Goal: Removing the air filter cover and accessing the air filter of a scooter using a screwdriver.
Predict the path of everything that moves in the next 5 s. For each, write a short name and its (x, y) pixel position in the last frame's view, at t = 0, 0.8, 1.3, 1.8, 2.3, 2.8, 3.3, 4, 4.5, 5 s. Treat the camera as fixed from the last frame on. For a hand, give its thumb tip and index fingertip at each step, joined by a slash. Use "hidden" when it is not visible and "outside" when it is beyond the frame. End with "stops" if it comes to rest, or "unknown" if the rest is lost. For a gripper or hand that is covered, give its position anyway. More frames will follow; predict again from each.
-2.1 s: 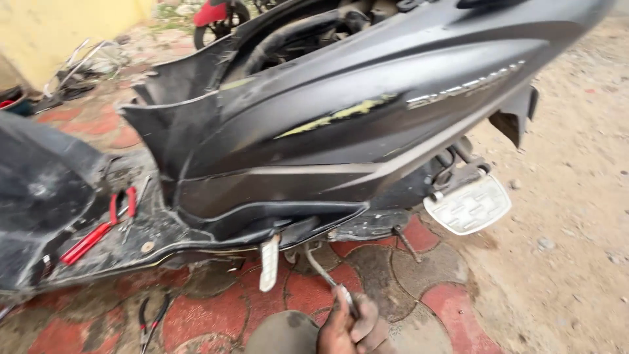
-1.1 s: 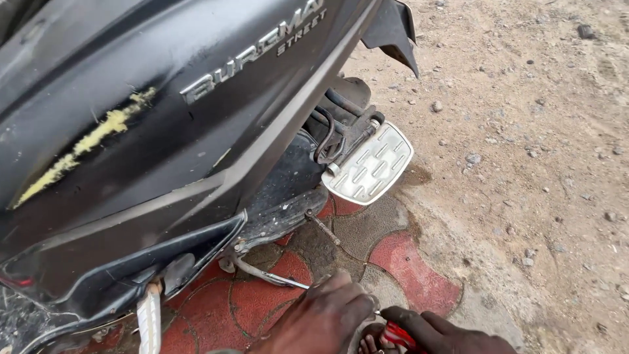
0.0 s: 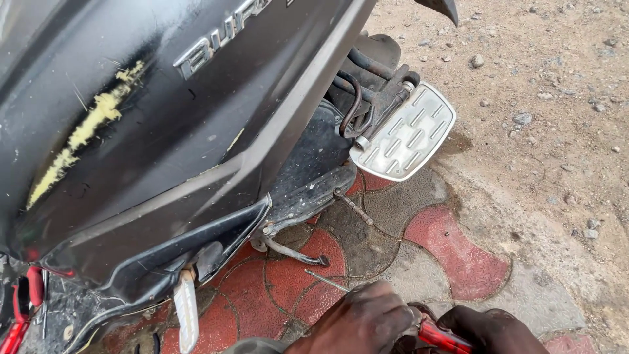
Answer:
red-handled screwdriver: (415, 325) (405, 243) (364, 211) (382, 189) (391, 202) (394, 189) (382, 176) (377, 178) (387, 179) (385, 176)
left hand: (404, 331)/(397, 318) (390, 208)/(375, 184) (346, 136)/(363, 139) (369, 131)/(375, 141) (361, 133)/(374, 145) (346, 136)/(362, 148) (341, 136)/(351, 140) (347, 144)/(361, 144) (341, 141)/(356, 143) (341, 138)/(357, 143)
right hand: (450, 348)/(442, 327) (415, 259)/(398, 262) unknown

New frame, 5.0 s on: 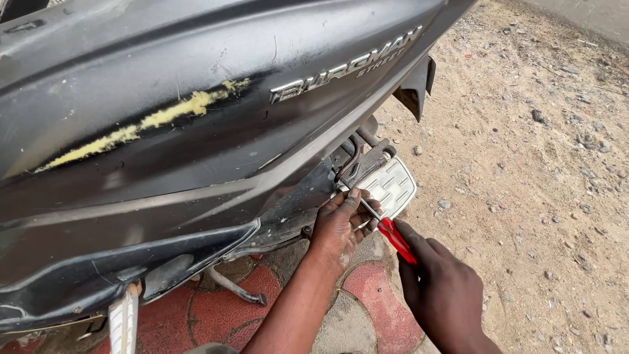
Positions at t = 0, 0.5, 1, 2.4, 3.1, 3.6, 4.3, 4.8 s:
red-handled screwdriver: (384, 224) (389, 227) (387, 221) (378, 220) (385, 226) (389, 224) (386, 234) (372, 246)
left hand: (356, 190)/(365, 197) (318, 197)/(321, 210) (362, 202)/(377, 215) (361, 192)/(372, 197) (364, 195)/(375, 202) (369, 195)/(375, 200) (361, 201)/(367, 200) (352, 212)/(362, 210)
right hand: (393, 259)/(398, 230) (408, 250)/(394, 230) (417, 235)/(404, 220) (391, 254)/(391, 219) (399, 257)/(405, 227) (406, 259)/(402, 229) (423, 217)/(412, 209) (330, 178)/(334, 174)

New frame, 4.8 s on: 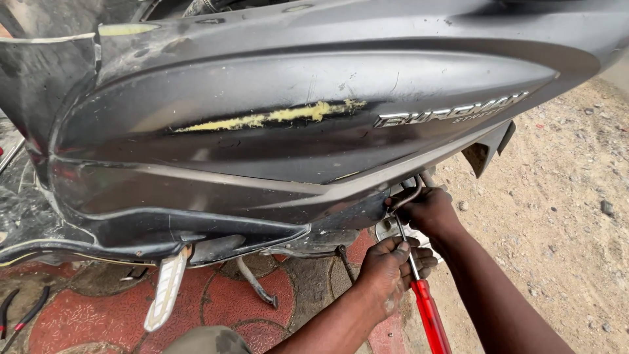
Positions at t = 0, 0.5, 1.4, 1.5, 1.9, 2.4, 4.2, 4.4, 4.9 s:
red-handled screwdriver: (419, 285) (409, 325) outside outside outside (398, 339) (400, 276) (408, 273) (416, 289)
silver folding footrest plate: (405, 231) (405, 231) (405, 231) (405, 231) (405, 231) (405, 231) hidden (465, 210) (465, 210)
left hand: (405, 245)/(415, 246) (411, 311)/(423, 317) (368, 308)/(371, 314) (368, 311)/(372, 321) (398, 352)/outside (387, 271)/(403, 288) unknown
right hand: (390, 206)/(394, 203) (401, 196)/(405, 196) (439, 300)/(437, 302) (380, 323)/(379, 327) (345, 320)/(339, 322) (414, 314)/(390, 325) (410, 291)/(393, 276) (412, 283)/(398, 282) (440, 319)/(438, 296)

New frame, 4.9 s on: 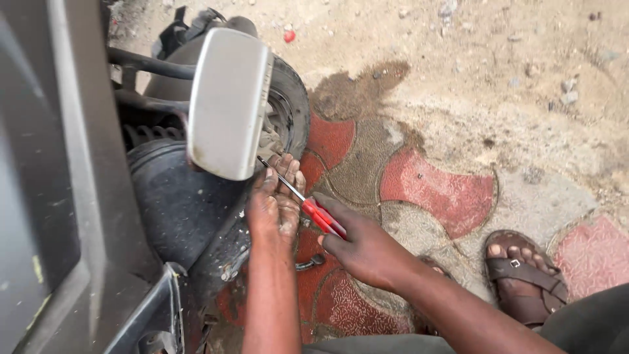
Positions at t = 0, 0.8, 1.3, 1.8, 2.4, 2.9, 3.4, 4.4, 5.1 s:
red-handled screwdriver: (308, 205) (302, 199) (315, 185) (312, 193) (312, 207) (325, 192) (303, 190) (306, 184) (309, 194)
left hand: (269, 170)/(274, 157) (260, 161)/(264, 149) (269, 158)/(275, 144) (268, 159)/(275, 147) (272, 163)/(277, 153) (273, 159)/(286, 159) (272, 159)/(279, 157) (254, 163)/(262, 163) (248, 166)/(249, 156)
right hand: (324, 235)/(317, 197) (319, 227)/(310, 208) (328, 196)/(315, 204) (321, 190)/(315, 209) (322, 231)/(321, 211) (340, 225)/(335, 211) (334, 231)/(317, 190) (350, 208)/(346, 183) (351, 204)/(338, 195)

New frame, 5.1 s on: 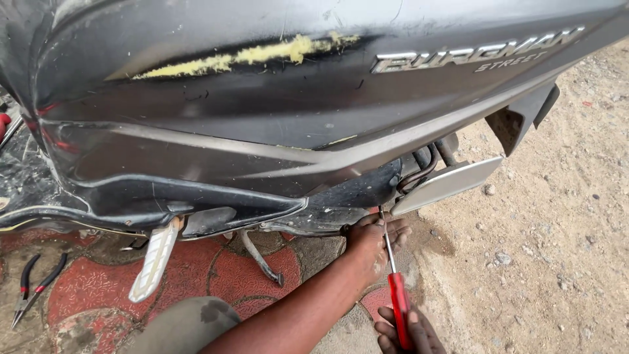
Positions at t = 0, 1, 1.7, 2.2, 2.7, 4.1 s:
red-handled screwdriver: (395, 279) outside (447, 300) (367, 283) (361, 279) (379, 250)
left hand: (385, 222)/(393, 220) (382, 324)/(378, 328) (418, 334)/(405, 318) (391, 238)/(385, 244) (363, 220)/(358, 223) (363, 215)/(361, 209)
right hand: (417, 318)/(401, 299) outside (440, 316)/(446, 308) (344, 297)/(346, 288) (366, 291)/(356, 286) (403, 272)/(396, 281)

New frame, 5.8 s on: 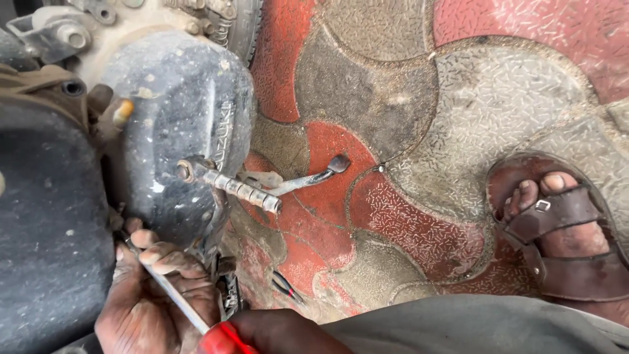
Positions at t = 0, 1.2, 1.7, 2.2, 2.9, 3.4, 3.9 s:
red-handled screwdriver: (214, 336) (216, 300) (200, 309) (200, 311) (201, 338) outside outside
left hand: (118, 250)/(132, 227) (125, 268)/(154, 246) (115, 271)/(144, 258) (108, 280)/(147, 257) (102, 272)/(140, 255) (66, 315)/(106, 272) (37, 344)/(63, 301)
right hand: outside/(221, 347) (217, 342)/(240, 317) outside/(224, 328) (204, 353)/(224, 319) (113, 310)/(83, 270) (96, 265)/(106, 253) (83, 219)/(89, 211)

